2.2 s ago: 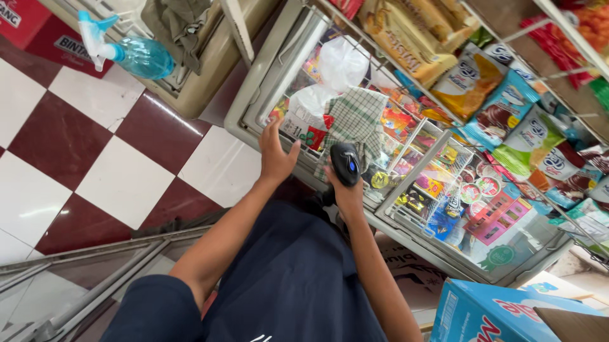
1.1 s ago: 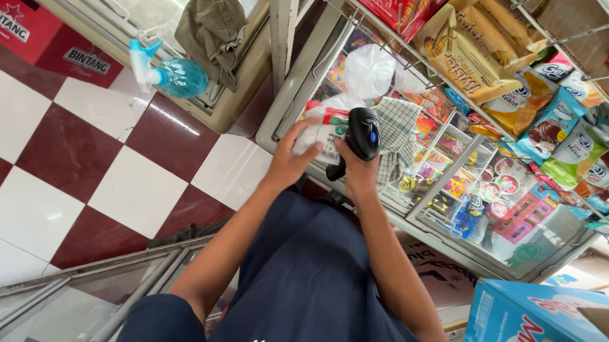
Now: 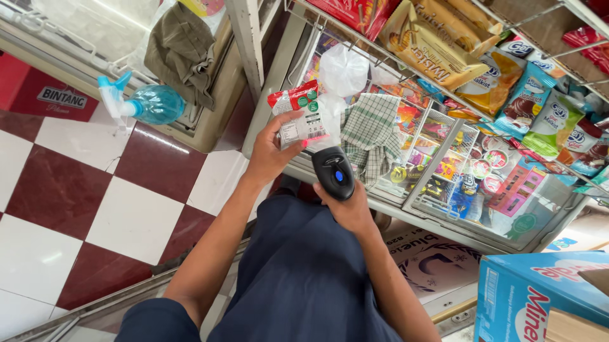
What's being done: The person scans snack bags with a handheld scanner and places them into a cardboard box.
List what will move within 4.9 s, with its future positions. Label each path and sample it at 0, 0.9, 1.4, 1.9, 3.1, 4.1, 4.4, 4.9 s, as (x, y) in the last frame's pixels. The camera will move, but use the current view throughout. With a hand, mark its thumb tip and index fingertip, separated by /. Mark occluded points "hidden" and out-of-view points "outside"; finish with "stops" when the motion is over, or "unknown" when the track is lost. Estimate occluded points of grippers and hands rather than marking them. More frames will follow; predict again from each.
black handheld barcode scanner: (333, 173) (463, 191) (545, 250) outside outside outside outside (540, 294)
red and white Pilus snack bag: (299, 115) (422, 173) (510, 194) outside outside hidden hidden hidden
left hand: (305, 145)/(302, 114) (409, 187)/(419, 183) (498, 218)/(513, 182) outside outside outside outside outside
right hand: (317, 185)/(323, 188) (428, 185)/(443, 180) (506, 223)/(525, 221) outside outside outside outside (546, 315)/(544, 303)

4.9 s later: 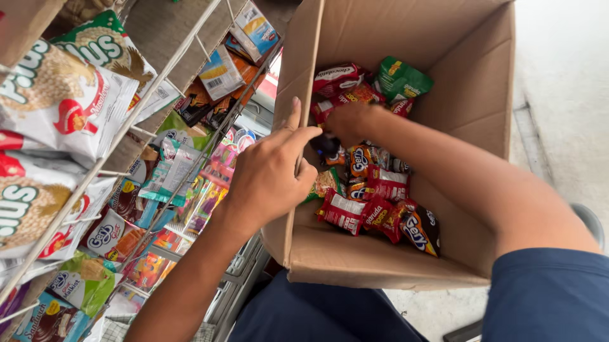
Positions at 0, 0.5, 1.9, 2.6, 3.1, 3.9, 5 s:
black handheld barcode scanner: (326, 145) (333, 163) (170, 332) outside outside outside outside
orange and black Gery snack bag: hidden hidden (256, 328) outside outside outside outside
orange and black Gery snack bag: (359, 160) hidden hidden outside outside outside hidden
left hand: (303, 163)/(315, 130) (299, 162)/(311, 127) (294, 318)/(264, 250) outside outside outside outside
right hand: (347, 147)/(338, 139) (367, 164)/(326, 151) (254, 330)/(181, 303) outside outside outside outside

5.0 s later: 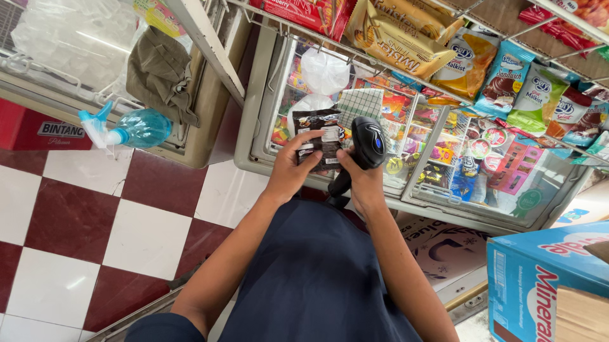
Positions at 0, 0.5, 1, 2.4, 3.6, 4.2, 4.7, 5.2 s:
black handheld barcode scanner: (367, 143) (361, 151) (335, 174) (426, 156) (489, 174) (377, 122) outside outside
orange and black Gery snack bag: (317, 139) (306, 131) (296, 124) (379, 140) (441, 146) (341, 54) outside outside
left hand: (325, 155)/(325, 134) (320, 157)/(318, 134) (312, 150)/(307, 125) (375, 160)/(373, 140) (433, 130)/(425, 136) (314, 90)/(288, 77) (251, 17)/outside outside
right hand: (339, 155)/(347, 151) (338, 161)/(341, 159) (317, 189)/(325, 192) (393, 154)/(396, 143) (443, 166)/(460, 159) (343, 134)/(360, 112) (304, 24)/outside outside

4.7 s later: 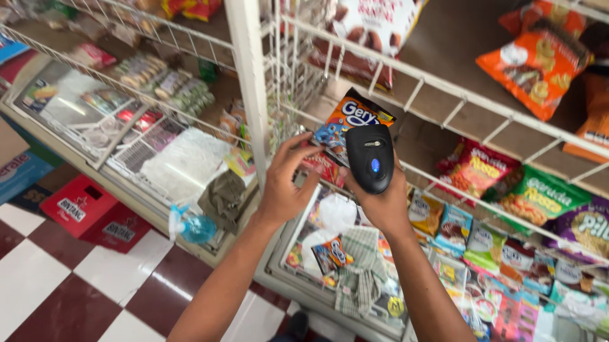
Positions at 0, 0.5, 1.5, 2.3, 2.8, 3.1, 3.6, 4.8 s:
black handheld barcode scanner: (369, 159) (380, 124) (383, 266) (365, 276) (360, 273) (355, 272) (355, 258) (329, 275)
orange and black Gery snack bag: (350, 123) (349, 104) hidden hidden hidden hidden hidden hidden
orange and black Gery snack bag: (330, 256) (330, 256) (330, 256) (342, 263) (334, 259) (325, 257) (318, 241) (302, 223)
left hand: (317, 166)/(315, 147) (341, 141)/(336, 110) (337, 261)/(336, 251) (341, 265)/(334, 263) (330, 256)/(332, 257) (321, 249)/(322, 248) (316, 256)/(318, 250) (313, 249)/(306, 232)
right hand: (341, 172)/(357, 151) (352, 140)/(353, 131) (365, 271)/(367, 261) (348, 279)/(350, 271) (339, 280)/(345, 270) (335, 280)/(341, 270) (333, 264)/(337, 258) (311, 287)/(318, 291)

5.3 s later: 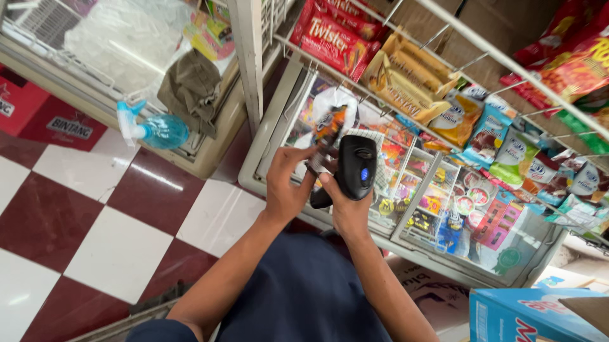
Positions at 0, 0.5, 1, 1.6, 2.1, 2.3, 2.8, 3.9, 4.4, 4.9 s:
black handheld barcode scanner: (356, 167) (401, 123) (429, 28) outside outside (409, 6) (546, 235) outside outside outside
orange and black Gery snack bag: (326, 136) (354, 89) outside outside outside outside outside hidden hidden hidden
left hand: (311, 167)/(309, 150) (326, 128)/(330, 105) outside outside outside outside (514, 195)/(538, 192) outside outside outside
right hand: (321, 176)/(339, 152) (360, 131)/(384, 102) (376, 45)/(394, 19) outside outside (369, 31)/outside (518, 249)/(560, 220) outside outside outside

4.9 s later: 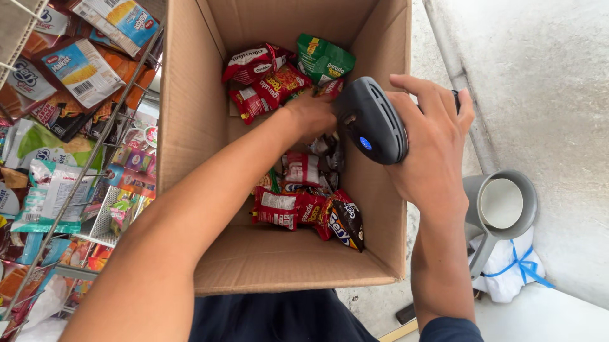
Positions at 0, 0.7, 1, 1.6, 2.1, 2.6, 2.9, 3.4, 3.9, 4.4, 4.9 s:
black handheld barcode scanner: (372, 121) (384, 125) (351, 199) outside outside (100, 333) (90, 321) outside outside outside outside
orange and black Gery snack bag: (297, 179) (305, 176) (239, 230) outside outside outside outside outside outside outside outside
orange and black Gery snack bag: hidden (332, 174) (125, 303) outside outside outside outside outside stops
left hand: (311, 135)/(325, 134) (309, 154)/(312, 148) (215, 202)/(215, 194) outside outside outside outside outside outside outside outside
right hand: (381, 134)/(380, 99) (381, 131)/(401, 110) (333, 226)/(344, 187) outside outside outside/(99, 339) (96, 339)/(93, 327) outside outside outside outside

